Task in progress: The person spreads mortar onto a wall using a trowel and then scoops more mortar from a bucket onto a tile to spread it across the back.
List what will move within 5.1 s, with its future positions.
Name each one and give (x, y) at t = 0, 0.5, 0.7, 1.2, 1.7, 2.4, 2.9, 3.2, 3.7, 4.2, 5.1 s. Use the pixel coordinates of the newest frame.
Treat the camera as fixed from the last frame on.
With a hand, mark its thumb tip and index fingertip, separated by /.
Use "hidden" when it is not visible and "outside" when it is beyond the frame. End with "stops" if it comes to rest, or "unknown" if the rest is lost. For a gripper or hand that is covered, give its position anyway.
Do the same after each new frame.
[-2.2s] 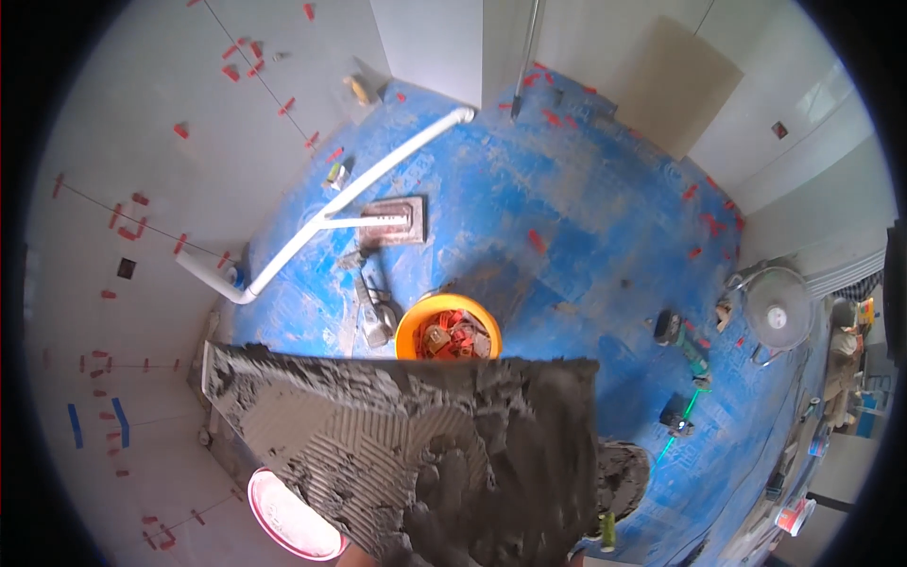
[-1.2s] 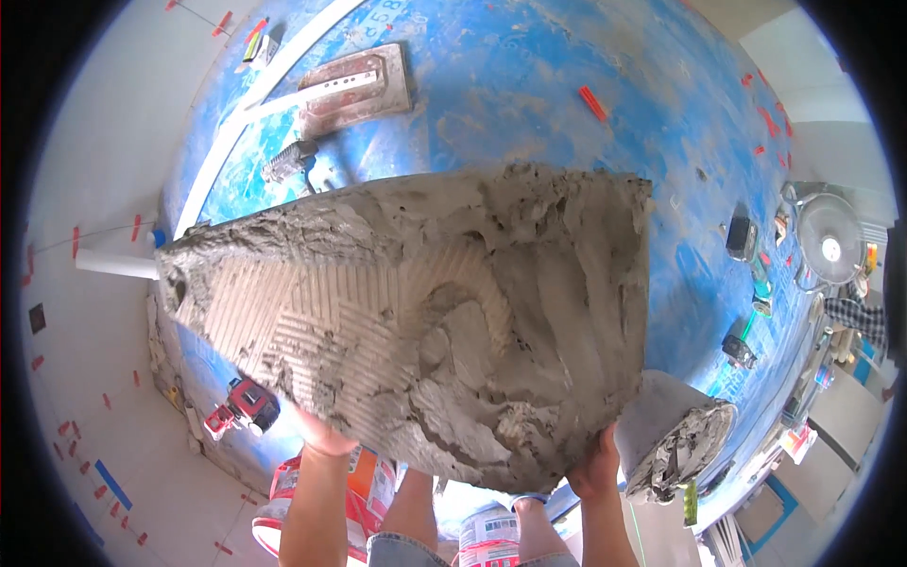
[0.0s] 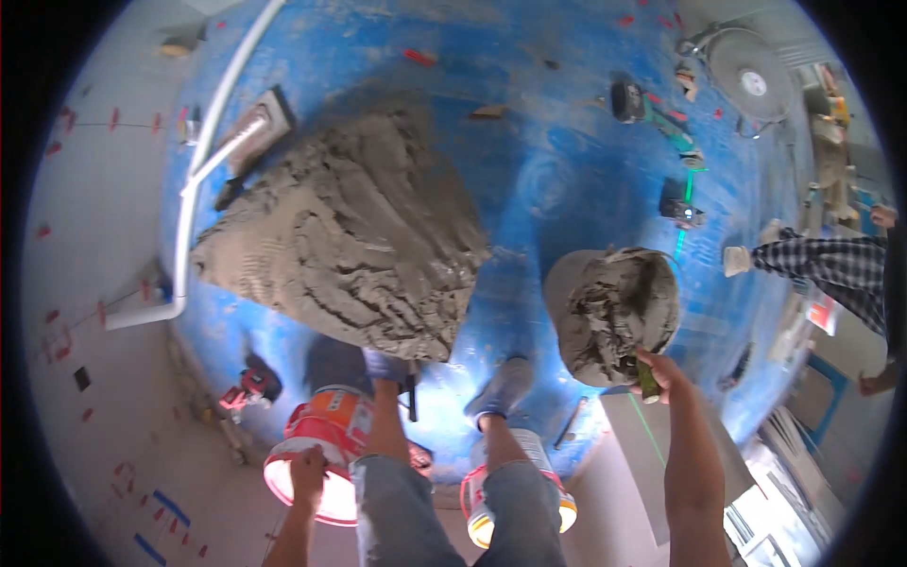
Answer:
trowel with a green handle: (633, 357) (579, 363) (549, 390) (533, 311) (447, 130) (338, 210) (361, 281) (562, 351) (643, 368) (620, 367) (594, 363)
left hand: (316, 450)/(322, 463) (331, 488)/(316, 481) (346, 473)/(332, 466) (294, 431)/(287, 435) (252, 328)/(251, 322) (232, 314)/(228, 301) (264, 348)/(264, 333) (286, 393)/(284, 390) (296, 432)/(284, 403) (311, 453)/(285, 438) (292, 464)/(283, 428)
right hand: (635, 350)/(630, 361) (564, 397)/(561, 402) (535, 427)/(535, 432) (526, 392)/(524, 398) (452, 151)/(471, 193) (337, 250)/(366, 236) (387, 372)/(410, 371) (557, 469)/(572, 463) (602, 409)/(612, 413) (577, 399)/(589, 405) (541, 404)/(541, 411)

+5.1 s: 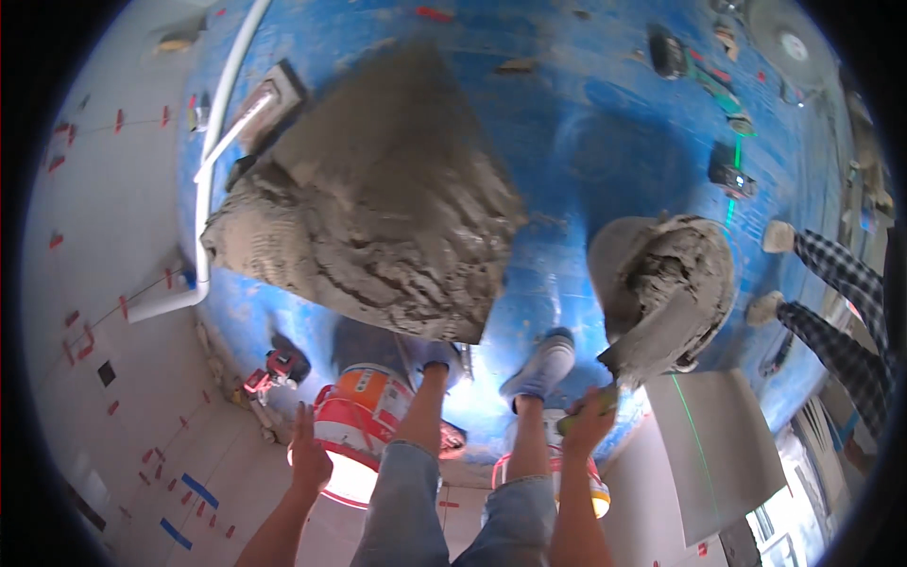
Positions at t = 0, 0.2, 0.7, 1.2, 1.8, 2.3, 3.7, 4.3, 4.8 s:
trowel with a green handle: (649, 347) (596, 384) (521, 212) (296, 176) (283, 271) (756, 362) (317, 119) (280, 167) (232, 209)
left hand: (318, 445)/(309, 408) (324, 422)/(318, 391) (299, 352)/(296, 342) (318, 309)/(319, 271) (329, 331)/(332, 294) (357, 416)/(356, 371) (321, 470)/(326, 434) (276, 292)/(308, 278) (252, 281)/(292, 254)
right hand: (590, 390)/(589, 398) (554, 420)/(548, 428) (529, 292)/(543, 308) (293, 225)/(335, 226) (310, 290)/(329, 332) (690, 458)/(682, 443) (346, 111)/(358, 108) (306, 220)/(315, 218) (255, 215)/(268, 198)

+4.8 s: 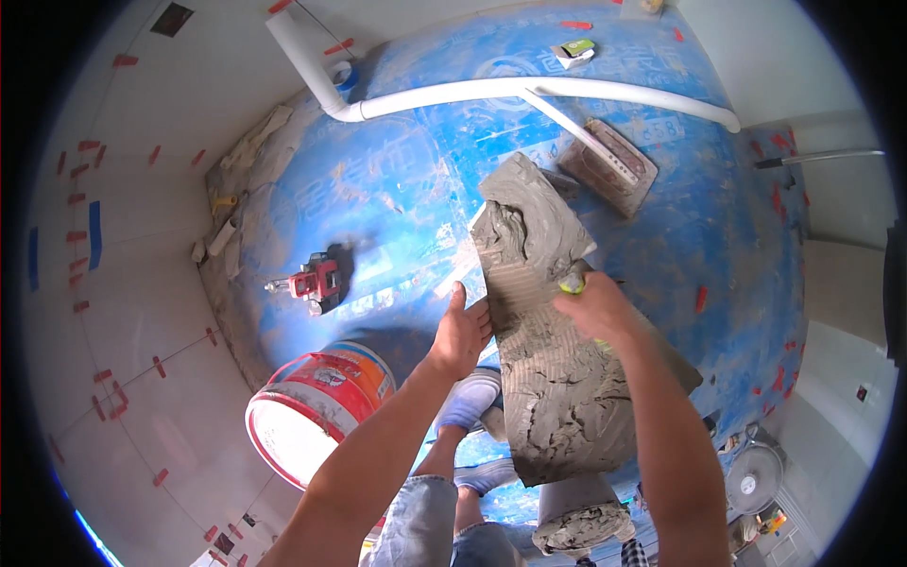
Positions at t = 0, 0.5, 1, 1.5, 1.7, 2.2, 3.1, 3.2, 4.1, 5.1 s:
trowel with a green handle: (541, 227) (575, 312) (603, 409) (694, 381) (679, 395) (593, 434) outside outside (612, 488) (653, 441)
left hand: (462, 281)/(499, 300) (441, 283)/(494, 299) (470, 346)/(497, 365) (487, 421)/(509, 437) (481, 424)/(505, 434) (482, 423)/(505, 432) (419, 406)/(433, 421) (423, 403)/(429, 416) (450, 347)/(454, 367) (469, 316)/(453, 322)
right hand: (565, 298)/(578, 298) (624, 348)/(631, 332) (629, 460)/(638, 448) (688, 432)/(693, 432) (667, 446)/(672, 445) (579, 485)/(585, 481) outside outside (564, 525)/(562, 524) (632, 480)/(627, 486)

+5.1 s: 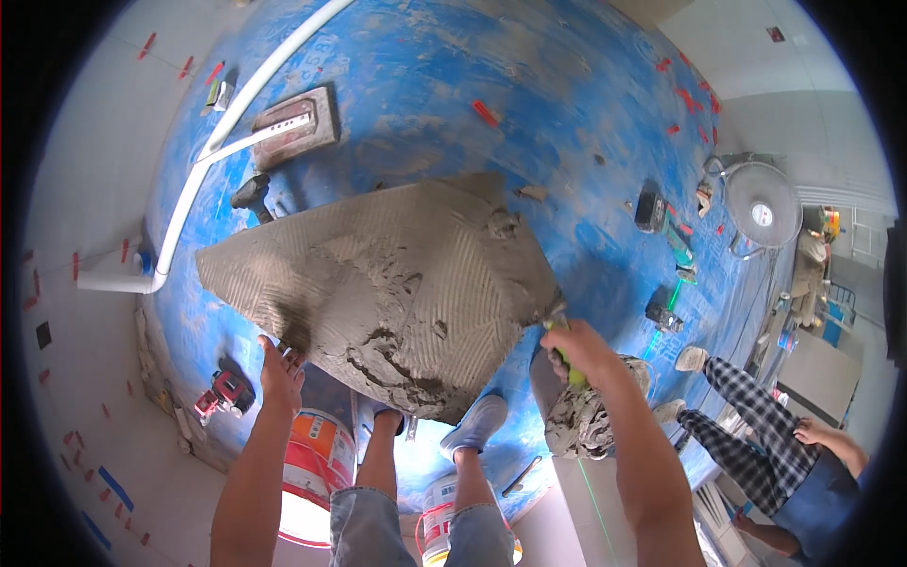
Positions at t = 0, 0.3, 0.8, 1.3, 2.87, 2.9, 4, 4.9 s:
trowel with a green handle: (527, 281) (501, 240) (512, 302) (448, 217) (604, 442) (611, 448) (494, 407) (291, 351)
left hand: (257, 335)/(284, 344) (261, 338)/(290, 344) (262, 355)/(295, 355) (264, 341)/(304, 345) (283, 419)/(305, 419) (286, 421)/(310, 422) (304, 438)/(322, 441) (256, 453)/(281, 456)
right hand: (545, 340)/(549, 349) (526, 295)/(535, 304) (489, 349)/(488, 354) (476, 283)/(491, 286) (613, 512)/(617, 508) (608, 515)/(613, 511) (481, 472)/(485, 468) (307, 419)/(314, 415)

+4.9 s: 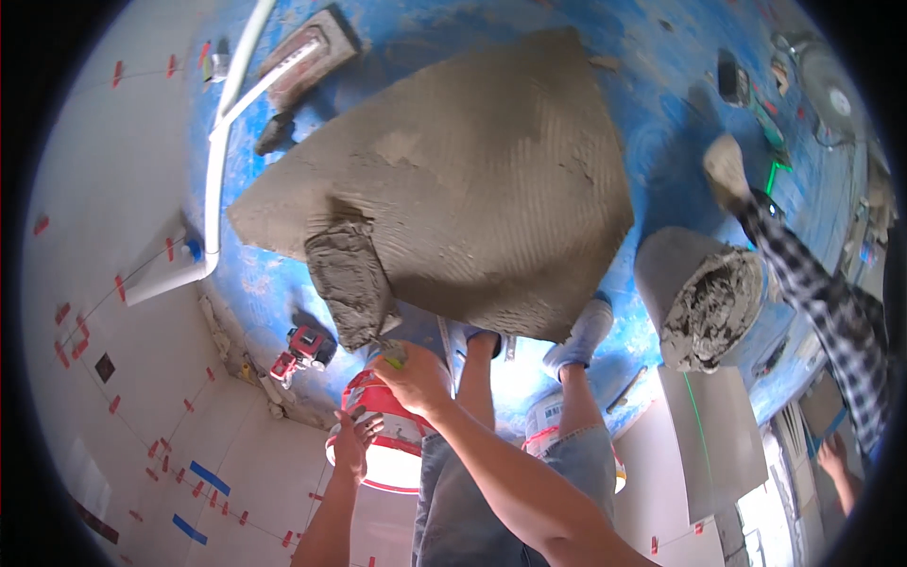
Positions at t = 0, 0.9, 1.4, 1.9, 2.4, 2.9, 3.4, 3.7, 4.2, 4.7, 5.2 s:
trowel with a green handle: (354, 291) (527, 312) (392, 219) (633, 270) (647, 143) (678, 228) (701, 416) (712, 419) (641, 332) (570, 303) (620, 339)
left hand: (337, 411)/(366, 407) (379, 390)/(404, 390) (337, 377)/(371, 377) (364, 362)/(396, 366) (351, 375)/(381, 373) (362, 394)/(379, 390) (445, 421)/(440, 406) (477, 435)/(469, 423) (447, 442)/(436, 436) (410, 375)/(399, 370) (394, 371)/(380, 366)
right hand: (385, 365)/(393, 357) (548, 391)/(559, 373) (427, 300)/(444, 291) (626, 338)/(626, 341) (527, 337)/(524, 323) (469, 364)/(466, 349) (730, 446)/(714, 460) (707, 454)/(694, 451) (623, 381)/(637, 375) (564, 349)/(565, 345) (586, 358)/(594, 351)

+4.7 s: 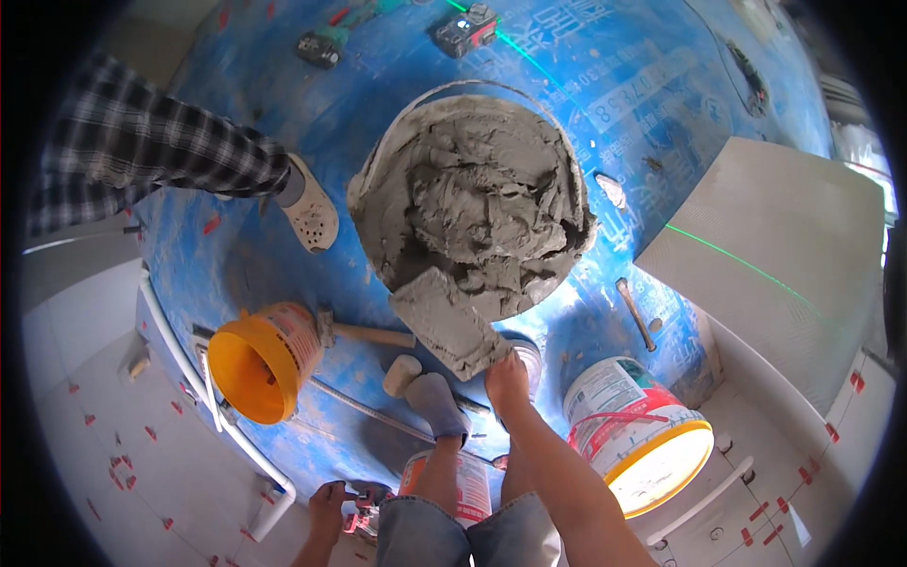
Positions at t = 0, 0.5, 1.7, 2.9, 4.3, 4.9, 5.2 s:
trowel with a green handle: (453, 329) (539, 299) (465, 294) (461, 381) (495, 284) (547, 348) (547, 304)
left hand: (342, 487)/(345, 487) (335, 489)/(339, 490) (338, 474)/(343, 473) (342, 473)/(348, 472) (350, 471)/(355, 470) (348, 471)/(352, 470) (352, 458)/(356, 458)
right hand: (494, 366)/(497, 359) (519, 354)/(524, 338) (445, 370)/(458, 371) (496, 409)/(503, 395) (497, 332)/(498, 319) (512, 374)/(517, 358) (495, 322)/(507, 316)

